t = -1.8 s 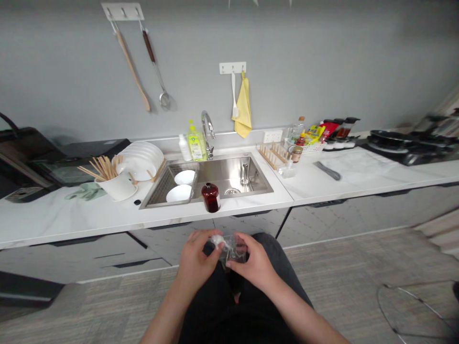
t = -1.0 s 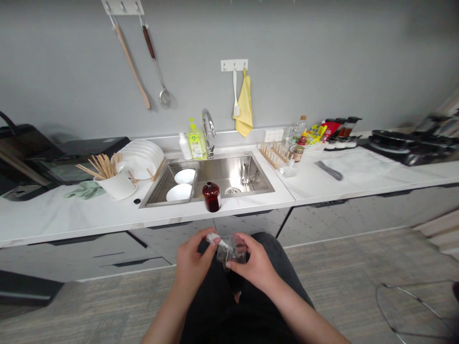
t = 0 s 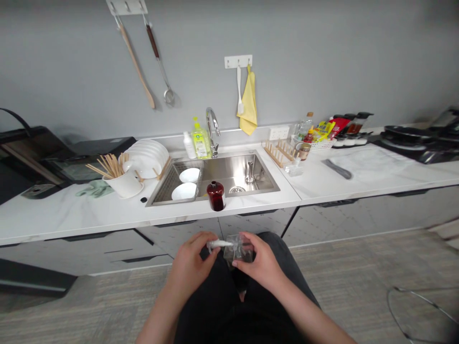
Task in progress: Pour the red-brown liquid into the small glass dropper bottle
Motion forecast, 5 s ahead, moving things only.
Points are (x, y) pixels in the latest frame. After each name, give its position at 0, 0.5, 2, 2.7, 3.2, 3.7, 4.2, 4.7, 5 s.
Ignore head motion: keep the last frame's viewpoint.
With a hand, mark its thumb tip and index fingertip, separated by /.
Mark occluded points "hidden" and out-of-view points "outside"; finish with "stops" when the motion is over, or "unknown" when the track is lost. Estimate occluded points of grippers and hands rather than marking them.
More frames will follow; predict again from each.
small clear square bottle: (239, 248) (239, 244) (250, 240) (259, 239) (238, 167) (227, 165) stops
white dropper top with tube: (217, 244) (154, 224) (136, 204) stops
red-brown bottle with white label: (216, 196) (216, 196) (216, 196) (219, 190) (211, 158) (210, 160) stops
left hand: (215, 246)/(218, 240) (160, 225)/(153, 221) (186, 200)/(178, 191) (228, 197)/(216, 182) (219, 169)/(210, 152) (216, 169)/(209, 157) (214, 174)/(213, 160) (212, 171)/(213, 158) (212, 170)/(214, 158)
right hand: (235, 262)/(239, 235) (237, 256)/(241, 231) (249, 251)/(251, 227) (257, 250)/(259, 225) (236, 173)/(240, 162) (225, 170)/(228, 162) stops

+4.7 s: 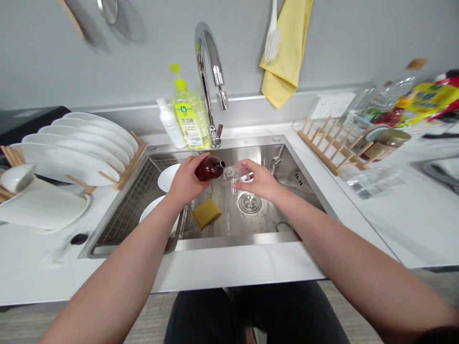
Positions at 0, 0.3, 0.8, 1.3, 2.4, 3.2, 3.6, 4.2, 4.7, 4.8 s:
left hand: (209, 180)/(211, 155) (209, 179)/(213, 155) (203, 178)/(212, 154) (199, 176)/(211, 154) (198, 174)/(211, 154) (196, 173)/(211, 154) unknown

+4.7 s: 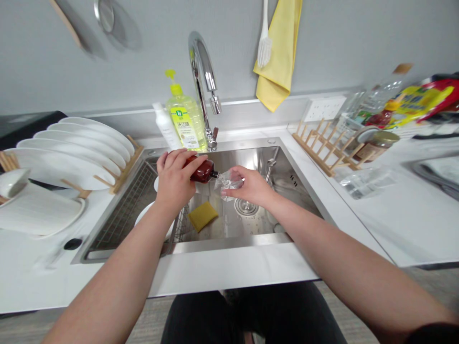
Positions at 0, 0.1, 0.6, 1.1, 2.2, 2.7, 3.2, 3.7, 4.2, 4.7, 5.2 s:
red-brown bottle with white label: (198, 169) (198, 169) (197, 169) (197, 168) (197, 167) (197, 168) (197, 168) (196, 167) (193, 165) (193, 163) (190, 158)

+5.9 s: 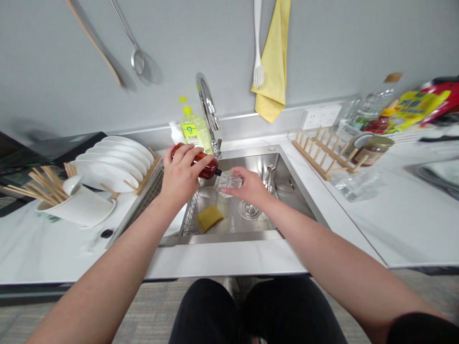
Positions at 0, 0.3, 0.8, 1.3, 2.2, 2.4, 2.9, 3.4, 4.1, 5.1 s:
small clear square bottle: (229, 182) (229, 182) (228, 180) (228, 180) (229, 178) (229, 179) (228, 179) (228, 178) (228, 179) (223, 192)
red-brown bottle with white label: (196, 161) (196, 160) (197, 155) (201, 149) (208, 144) (209, 143) (209, 143) (211, 142) (198, 152) (155, 236)
left hand: (197, 170)/(214, 157) (195, 170)/(214, 156) (196, 167)/(216, 155) (205, 159)/(220, 154) (215, 158)/(228, 150) (215, 156)/(228, 151) (218, 159)/(233, 150) (223, 158)/(237, 146) (201, 163)/(219, 151) (167, 240)/(156, 217)
right hand: (222, 191)/(228, 174) (222, 190)/(228, 174) (221, 189)/(228, 172) (222, 188)/(229, 170) (224, 185)/(231, 168) (223, 186)/(231, 167) (222, 186)/(230, 168) (223, 186)/(231, 168) (222, 187)/(230, 169) (220, 203)/(225, 182)

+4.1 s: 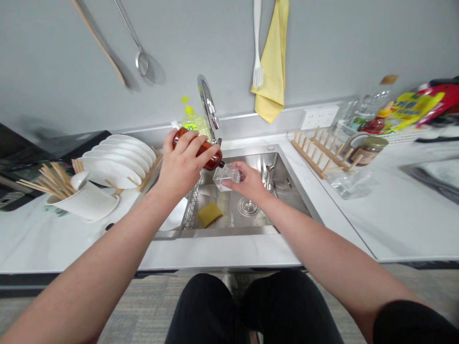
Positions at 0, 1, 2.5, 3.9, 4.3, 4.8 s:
small clear square bottle: (227, 176) (222, 188) (271, 249) (272, 250) outside outside
white dropper top with tube: (97, 235) (97, 235) (97, 235) (53, 264) outside hidden
red-brown bottle with white label: (199, 149) (159, 227) (177, 250) stops
left hand: (201, 160)/(219, 149) (169, 232)/(159, 211) (181, 276)/(178, 229) (62, 262)/(56, 258) outside unknown
right hand: (221, 183)/(229, 167) (219, 197)/(224, 179) (269, 269)/(270, 234) (268, 272)/(273, 235) outside/(292, 329) outside

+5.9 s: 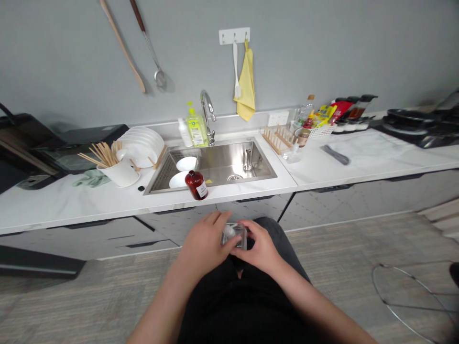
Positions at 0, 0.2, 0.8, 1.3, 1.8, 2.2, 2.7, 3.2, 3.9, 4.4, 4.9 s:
small clear square bottle: (238, 238) (239, 240) (238, 235) (239, 236) (237, 240) (259, 204) (301, 166) (299, 161) (291, 163) stops
white dropper top with tube: (229, 231) (229, 230) (228, 228) (232, 228) (235, 227) (259, 195) (302, 158) (299, 154) (293, 156) stops
left hand: (233, 236)/(235, 217) (224, 244)/(249, 231) (232, 233)/(231, 220) (233, 231)/(236, 213) (240, 235)/(235, 218) (225, 220)/(225, 210) (150, 190)/(155, 194) (159, 181)/(156, 186) (165, 180)/(161, 190) (144, 187)/(138, 181) (153, 175)/(151, 175)
right hand: (232, 250)/(235, 226) (232, 249)/(236, 224) (231, 249)/(235, 224) (233, 248)/(238, 223) (236, 253)/(238, 225) (258, 212)/(264, 196) (296, 166)/(313, 164) (293, 164)/(308, 162) (267, 173)/(269, 173) (239, 178)/(245, 182) (240, 179)/(245, 182)

